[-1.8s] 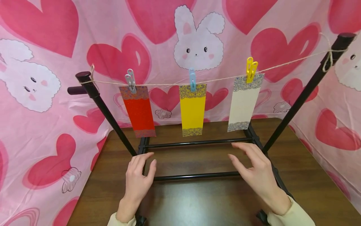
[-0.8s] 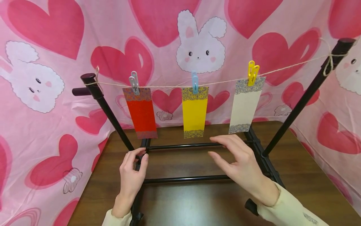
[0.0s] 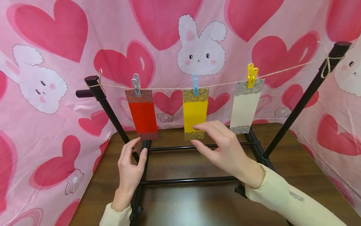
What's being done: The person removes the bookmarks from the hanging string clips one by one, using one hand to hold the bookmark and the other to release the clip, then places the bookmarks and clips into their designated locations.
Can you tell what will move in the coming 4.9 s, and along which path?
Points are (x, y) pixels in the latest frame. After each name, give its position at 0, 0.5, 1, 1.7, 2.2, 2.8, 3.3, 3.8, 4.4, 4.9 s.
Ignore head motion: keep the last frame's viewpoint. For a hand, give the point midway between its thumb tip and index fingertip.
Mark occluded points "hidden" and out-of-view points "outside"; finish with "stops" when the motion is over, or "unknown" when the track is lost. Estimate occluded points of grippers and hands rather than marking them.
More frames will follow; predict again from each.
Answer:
left hand: (141, 145) (138, 139) (136, 133) (137, 125) (139, 126) (139, 127) (139, 127) stops
right hand: (192, 138) (178, 129) (164, 119) (147, 97) (138, 85) (134, 80) (132, 83) (132, 81) (134, 79) (133, 73)

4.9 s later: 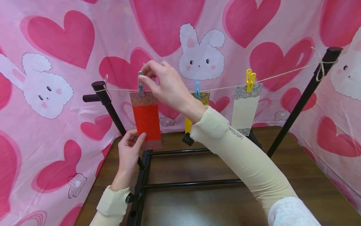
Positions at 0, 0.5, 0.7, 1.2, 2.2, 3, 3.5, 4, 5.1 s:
red bookmark: (146, 122) (147, 123) (147, 124) (147, 125) (146, 130) (147, 135) (147, 138) (146, 141) (149, 147)
gray clothespin: (141, 84) (140, 80) (141, 81) (144, 83) (154, 91) (164, 100) (172, 104) (179, 111) (193, 118)
left hand: (142, 133) (143, 134) (142, 135) (142, 137) (142, 141) (142, 146) (143, 149) (142, 152) (144, 159)
right hand: (138, 78) (137, 74) (138, 75) (141, 78) (152, 89) (164, 98) (170, 98) (179, 108) (197, 117)

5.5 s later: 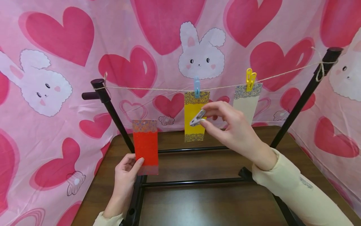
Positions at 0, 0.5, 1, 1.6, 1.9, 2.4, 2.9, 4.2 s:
red bookmark: (146, 148) (144, 149) (143, 151) (142, 154) (141, 157) (139, 159) (135, 161) (126, 168)
gray clothespin: (198, 118) (205, 122) (212, 125) (221, 130) (224, 132) (229, 136) (234, 139) (240, 144)
left hand: (141, 159) (139, 162) (138, 164) (137, 167) (136, 168) (134, 170) (130, 173) (121, 180)
right hand: (203, 119) (211, 122) (219, 127) (228, 132) (232, 134) (237, 137) (241, 140) (246, 145)

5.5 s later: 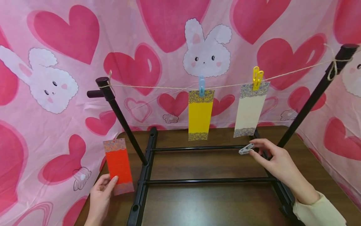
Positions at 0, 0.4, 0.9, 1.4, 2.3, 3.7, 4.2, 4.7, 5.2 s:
red bookmark: (119, 167) (119, 167) (118, 167) (120, 168) (124, 173) (125, 176) stops
gray clothespin: (246, 149) (246, 151) (246, 153) (250, 154) (260, 156) (272, 160) (274, 161) (277, 161) (287, 162)
left hand: (115, 178) (113, 177) (113, 176) (113, 177) (117, 182) (115, 185) (113, 186) (113, 187) (114, 182)
right hand: (252, 149) (253, 151) (254, 154) (258, 156) (268, 158) (281, 163) (283, 164) (287, 165) (297, 165)

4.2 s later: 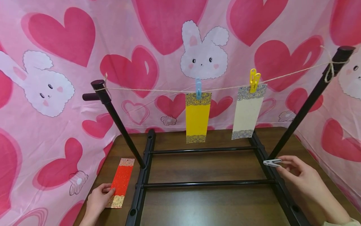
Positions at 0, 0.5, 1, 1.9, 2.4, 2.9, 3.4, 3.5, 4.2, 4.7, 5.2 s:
gray clothespin: (272, 163) (276, 163) (285, 163) (302, 167) (307, 174) (307, 178) (306, 179) stops
left hand: (111, 190) (110, 190) (111, 185) (118, 184) (119, 183) (120, 183) (120, 182) (120, 182) (119, 178) stops
right hand: (281, 166) (286, 167) (296, 167) (310, 171) (318, 176) (317, 179) (318, 184) (317, 185) (316, 187) (316, 185) (318, 181)

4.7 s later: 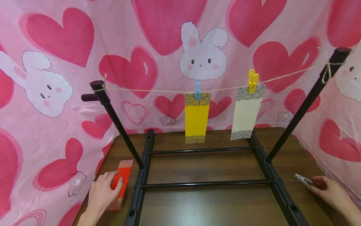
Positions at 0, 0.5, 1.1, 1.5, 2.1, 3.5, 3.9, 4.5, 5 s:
left hand: (118, 178) (118, 178) (120, 177) (122, 177) (128, 174) (155, 161) (162, 158) (167, 153) (172, 151)
right hand: (314, 185) (316, 180) (309, 173) (300, 170) (294, 163) (272, 152) (269, 149) (261, 146) (251, 143)

